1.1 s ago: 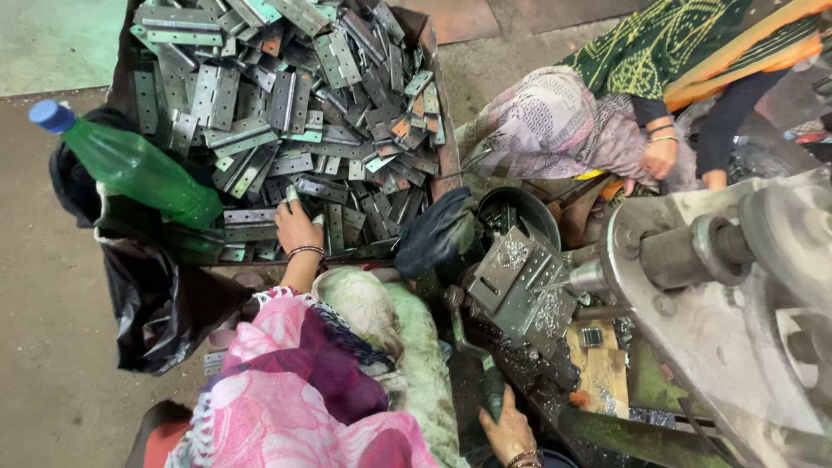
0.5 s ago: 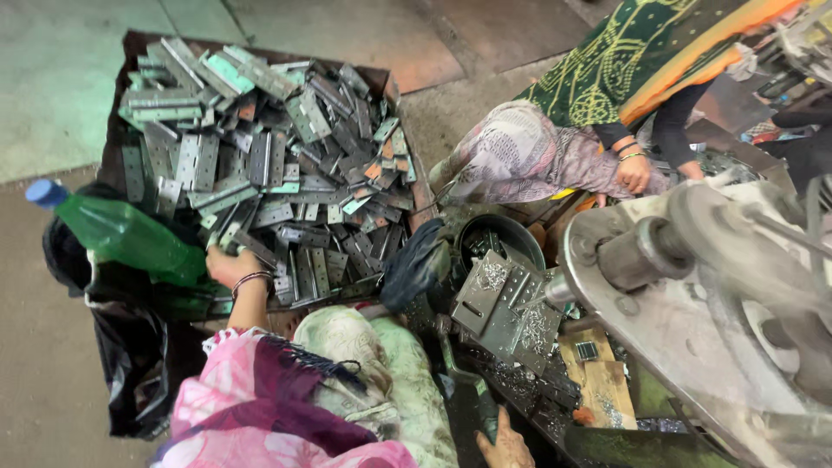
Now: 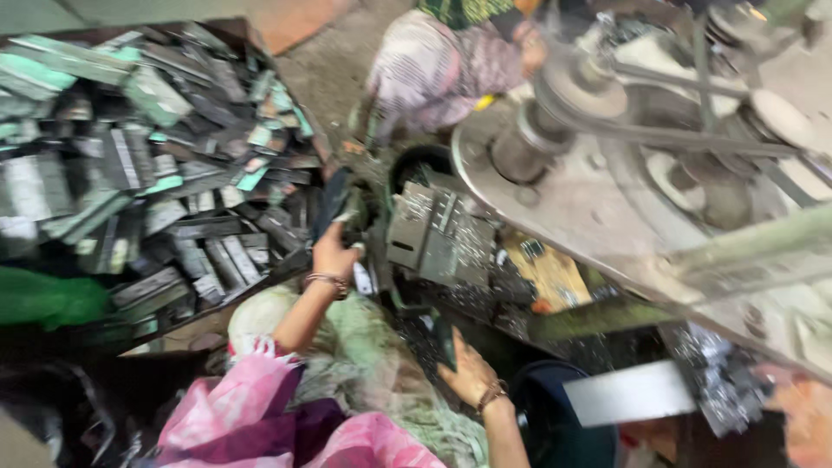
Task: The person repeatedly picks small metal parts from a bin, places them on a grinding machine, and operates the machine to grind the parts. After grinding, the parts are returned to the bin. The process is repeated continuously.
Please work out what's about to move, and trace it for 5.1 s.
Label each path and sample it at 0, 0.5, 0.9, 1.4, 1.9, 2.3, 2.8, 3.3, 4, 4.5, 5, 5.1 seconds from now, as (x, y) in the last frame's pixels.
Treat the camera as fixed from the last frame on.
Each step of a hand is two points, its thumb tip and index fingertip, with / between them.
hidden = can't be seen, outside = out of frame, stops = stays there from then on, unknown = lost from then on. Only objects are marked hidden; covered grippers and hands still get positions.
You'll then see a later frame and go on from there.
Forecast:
steel butt hinge: (348, 218) (438, 249) (442, 231) (444, 226) (445, 222) (446, 216) (444, 221) (445, 222) (445, 221) (445, 220) (445, 218) (441, 229)
machine lever with dark green grip: (442, 337) (441, 337) (442, 342) (433, 353) (438, 351) (436, 351) (429, 357) (431, 356) (433, 358) (433, 356) (439, 344) (439, 338)
left hand: (357, 246)/(347, 218) (436, 288)/(441, 263) (436, 282)/(441, 261) (440, 276)/(444, 257) (441, 274)/(443, 257) (438, 272)/(437, 253) (435, 265)/(433, 252) (435, 251)/(432, 244) (438, 241)/(437, 232) (439, 240)/(436, 232) (435, 242)/(434, 231) (433, 260)/(427, 248)
right hand: (439, 368)/(458, 323) (436, 373)/(454, 330) (438, 374)/(458, 329) (429, 388)/(452, 349) (440, 383)/(457, 348) (437, 384)/(456, 345) (424, 376)/(445, 343) (426, 374)/(445, 343) (429, 384)/(447, 353) (433, 387)/(452, 351) (440, 381)/(456, 345) (440, 371)/(457, 336)

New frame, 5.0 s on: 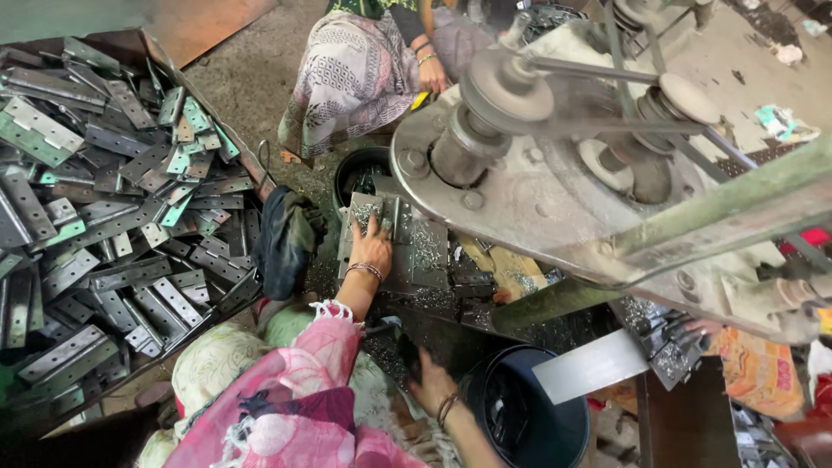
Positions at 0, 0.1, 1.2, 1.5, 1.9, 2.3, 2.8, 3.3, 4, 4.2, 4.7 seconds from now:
steel butt hinge: (395, 221) (393, 233) (419, 276) (389, 268) (391, 254) (393, 249) (394, 243) (398, 234) (396, 226) (396, 227) (395, 219)
machine lever with dark green grip: (407, 350) (406, 344) (413, 351) (413, 351) (410, 346) (404, 361) (401, 366) (403, 365) (402, 367) (407, 357) (404, 352)
left hand: (388, 247)/(386, 235) (389, 266)/(382, 254) (388, 277)/(387, 265) (377, 282)/(372, 252) (388, 288)/(386, 273) (393, 279)/(385, 269) (394, 280)/(388, 270) (393, 267)/(388, 256) (387, 259)/(384, 245) (388, 268)/(383, 256) (389, 253)/(385, 243)
right hand: (413, 385)/(424, 346) (411, 376)/(424, 338) (433, 290)/(441, 281) (405, 298)/(403, 279) (412, 374)/(424, 336) (406, 391)/(424, 347) (397, 383)/(413, 347) (408, 386)/(422, 345) (395, 386)/(410, 347) (412, 387)/(425, 348) (407, 380)/(421, 341)

